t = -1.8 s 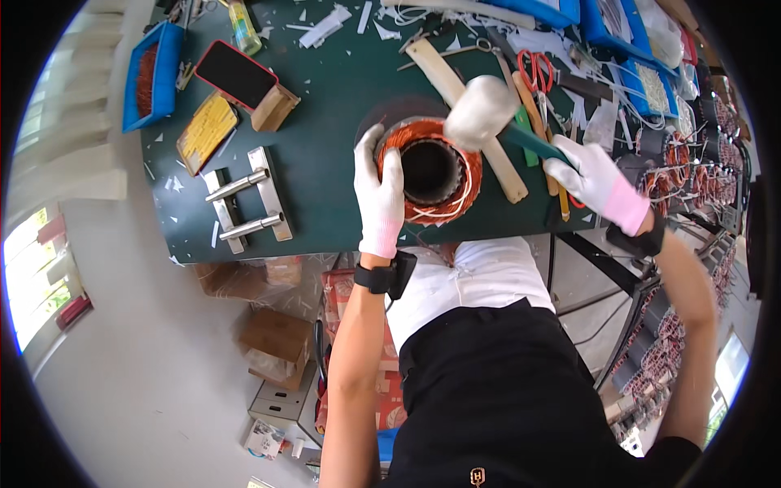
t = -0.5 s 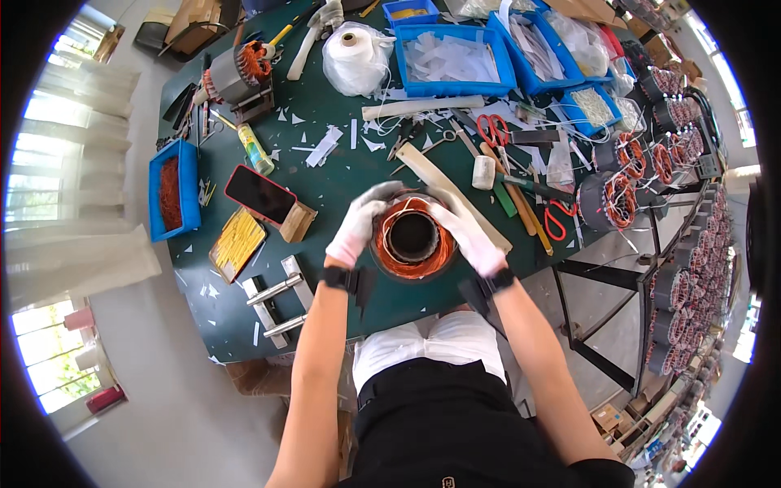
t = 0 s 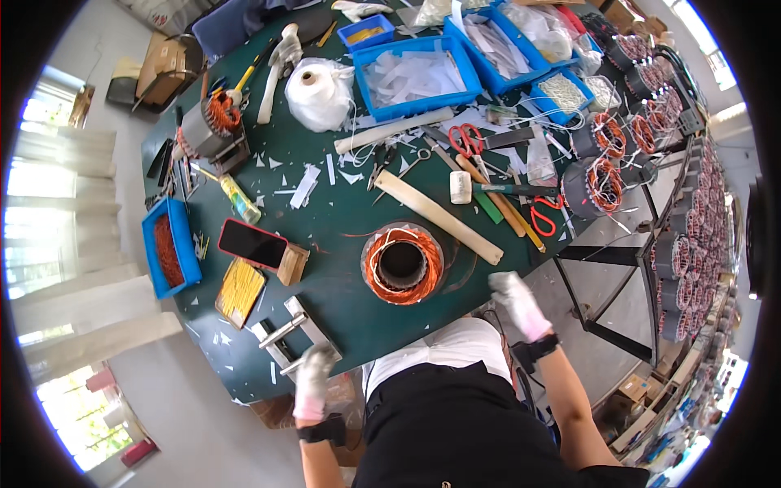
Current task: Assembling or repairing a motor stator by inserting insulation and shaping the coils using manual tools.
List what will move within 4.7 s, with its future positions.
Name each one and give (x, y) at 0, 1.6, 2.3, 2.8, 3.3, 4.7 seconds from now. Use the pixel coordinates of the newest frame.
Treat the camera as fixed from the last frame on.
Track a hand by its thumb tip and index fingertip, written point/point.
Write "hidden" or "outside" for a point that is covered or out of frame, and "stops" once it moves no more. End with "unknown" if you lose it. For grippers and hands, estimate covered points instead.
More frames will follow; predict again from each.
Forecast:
copper-wound motor stator: (402, 261) hidden (407, 246) (399, 262) (414, 261) (412, 266)
long flat bamboo stick: (439, 216) (439, 216) (439, 216) (436, 213) (457, 221) (501, 241)
left hand: (324, 356)/(327, 344) (341, 228)/(345, 216) (368, 287)/(370, 276) (401, 265)/(397, 268) (387, 261)/(383, 240) (375, 267)/(364, 254)
right hand: (505, 278)/(494, 275) (401, 217)/(396, 203) (380, 254)/(380, 236) (468, 246)/(472, 222) (466, 233)/(469, 222) (496, 260)/(490, 267)

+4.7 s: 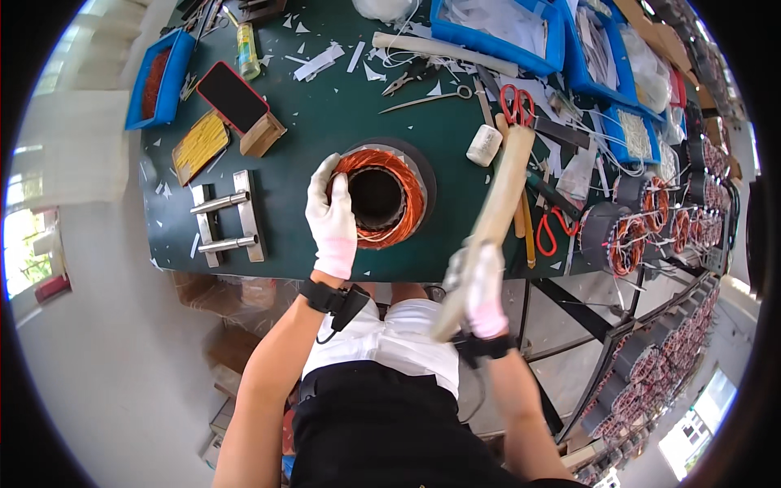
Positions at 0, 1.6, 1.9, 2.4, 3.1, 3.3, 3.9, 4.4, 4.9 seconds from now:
copper-wound motor stator: (379, 195) (386, 190) (382, 188) (383, 188) (384, 185) (389, 182) (394, 193) (389, 193) (391, 185)
long flat bamboo stick: (492, 226) (482, 218) (505, 221) (476, 217) (443, 226) (501, 188) (433, 119) (465, 162) (473, 186)
left hand: (338, 176)/(334, 157) (352, 172)/(349, 149) (344, 185)/(331, 165) (347, 164)/(353, 146) (366, 187)/(341, 153) (356, 187)/(340, 144) (365, 180)/(368, 148) (361, 184)/(363, 151) (366, 192)/(342, 172)
right hand: (476, 242)/(465, 246) (469, 245)/(465, 244) (495, 234)/(479, 238) (470, 241)/(469, 243) (428, 246)/(429, 249) (482, 227)/(508, 214) (457, 174)/(484, 138) (479, 202)/(503, 173) (474, 231)/(506, 212)

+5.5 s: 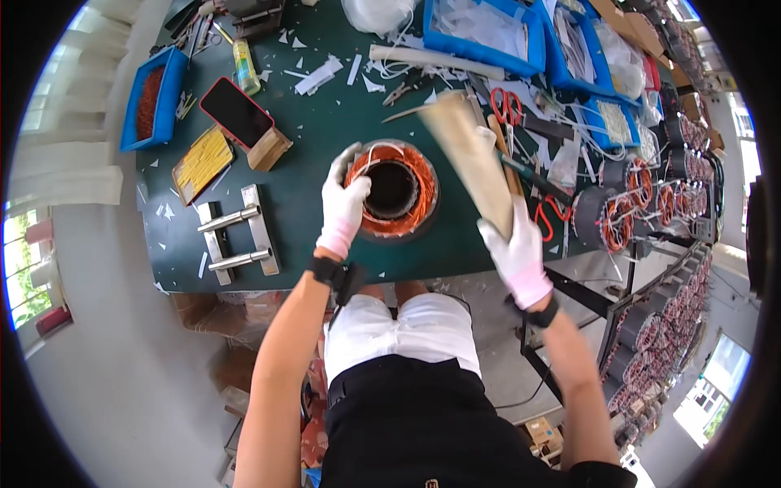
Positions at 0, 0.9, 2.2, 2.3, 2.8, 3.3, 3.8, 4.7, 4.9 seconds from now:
copper-wound motor stator: (390, 189) (382, 199) (441, 221) (447, 220) (437, 218) (442, 227) (427, 238) stops
long flat bamboo stick: (483, 183) (460, 166) stops
red-handled scissors: (508, 120) (508, 120) (508, 120) (519, 118) (496, 167) (506, 176) (473, 323) (460, 302) (462, 304)
white insulation paper strip: hidden hidden hidden hidden (481, 142) (500, 166) stops
left hand: (365, 179)/(361, 145) (324, 189)/(344, 194) (415, 201)/(416, 205) (421, 198)/(422, 202) (412, 192)/(415, 195) (421, 196)/(418, 212) (424, 192)/(418, 207) (421, 186)/(415, 199) (418, 186)/(412, 202)
right hand: (478, 222)/(500, 205) (426, 187)/(435, 167) (503, 181)/(513, 179) (512, 132)/(517, 129) (487, 184)/(476, 176) (503, 179)/(519, 158) (484, 327)/(453, 313) (469, 290)/(439, 298) (466, 295)/(439, 302)

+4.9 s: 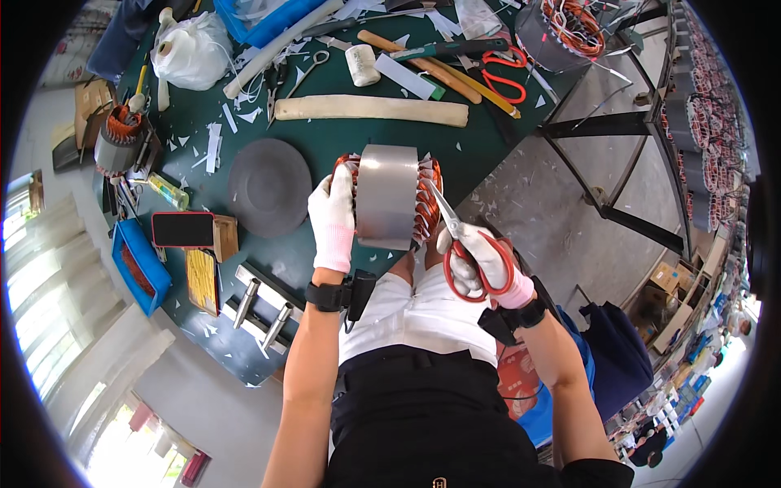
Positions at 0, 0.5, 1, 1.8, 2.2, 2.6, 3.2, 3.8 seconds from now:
copper-wound motor stator: (388, 196) (387, 199) (386, 213) (387, 224) (391, 229) (390, 236) (383, 188) (384, 197)
red-handled scissors: (464, 242) (461, 246) (474, 269) (465, 261) (467, 257) (472, 233) (471, 220) (453, 239)
left hand: (342, 164)/(355, 178) (340, 168)/(351, 180) (339, 200)/(348, 202) (341, 228)/(347, 227) (342, 239)/(353, 236) (340, 244)/(350, 236) (343, 176)/(346, 170) (342, 195)/(346, 187)
right hand: (463, 228)/(444, 253) (466, 223)/(440, 254) (477, 255)/(453, 280) (460, 247)/(448, 278) (460, 236)/(445, 272) (457, 229)/(453, 233) (476, 206)/(449, 226) (454, 217)/(438, 249)

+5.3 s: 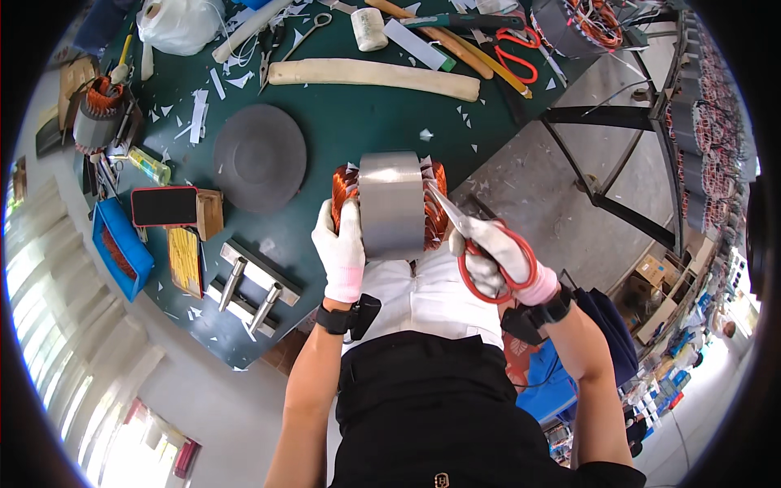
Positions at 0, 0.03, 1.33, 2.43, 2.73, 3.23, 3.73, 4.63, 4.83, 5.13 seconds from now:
copper-wound motor stator: (390, 205) (391, 206) (392, 213) (381, 167) (381, 167) (385, 166) (383, 178) (388, 209) (387, 213) (386, 219)
red-handled scissors: (475, 240) (476, 244) (490, 227) (487, 221) (472, 218) (474, 218) (463, 213) (463, 257) (460, 262) (477, 267)
left hand: (347, 198)/(354, 206) (347, 199)/(354, 208) (362, 187)/(373, 202) (420, 215)/(432, 182) (413, 217)/(429, 193) (389, 179)/(376, 136) (336, 143)/(350, 155) (342, 189)/(351, 200) (342, 194)/(350, 203) (345, 209)/(353, 209)
right hand: (471, 222)/(459, 255) (471, 226)/(460, 258) (478, 214)/(465, 225) (501, 204)/(463, 231) (476, 202)/(453, 235) (475, 202)/(456, 236) (466, 186)/(442, 222) (463, 237)/(443, 272) (458, 250)/(445, 278) (479, 250)/(455, 280)

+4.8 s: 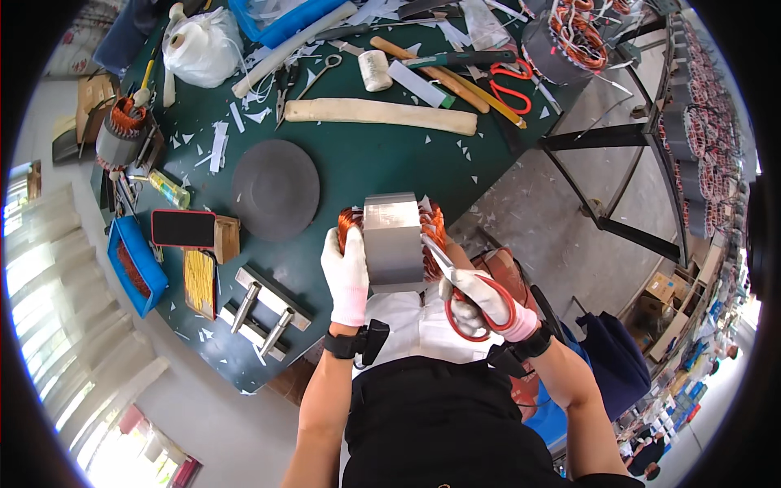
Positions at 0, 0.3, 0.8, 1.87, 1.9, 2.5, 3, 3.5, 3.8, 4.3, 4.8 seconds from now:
copper-wound motor stator: (393, 242) (393, 247) (385, 215) (388, 216) (388, 216) (389, 215) (389, 214) (387, 213) (392, 215) (386, 217) (385, 235)
red-handled scissors: (461, 284) (477, 288) (466, 256) (464, 275) (464, 275) (455, 276) (457, 269) (471, 270) (459, 257) (457, 258) (459, 279)
left hand: (352, 224)/(359, 232) (354, 238)/(362, 239) (342, 195)/(354, 197) (350, 187)/(354, 191) (349, 187)/(354, 191) (350, 186)/(351, 196) (348, 186)/(350, 193) (417, 241)/(418, 233) (367, 205)/(364, 196) (349, 185)/(355, 192) (343, 223)/(351, 227)
right hand: (459, 273)/(448, 301) (478, 272)/(457, 302) (464, 236)/(447, 271) (457, 274)/(453, 291) (457, 274)/(453, 291) (447, 269)/(439, 288) (452, 262)/(439, 282) (478, 255)/(451, 280) (466, 234)/(438, 266) (455, 238)/(441, 273) (453, 271)/(443, 297)

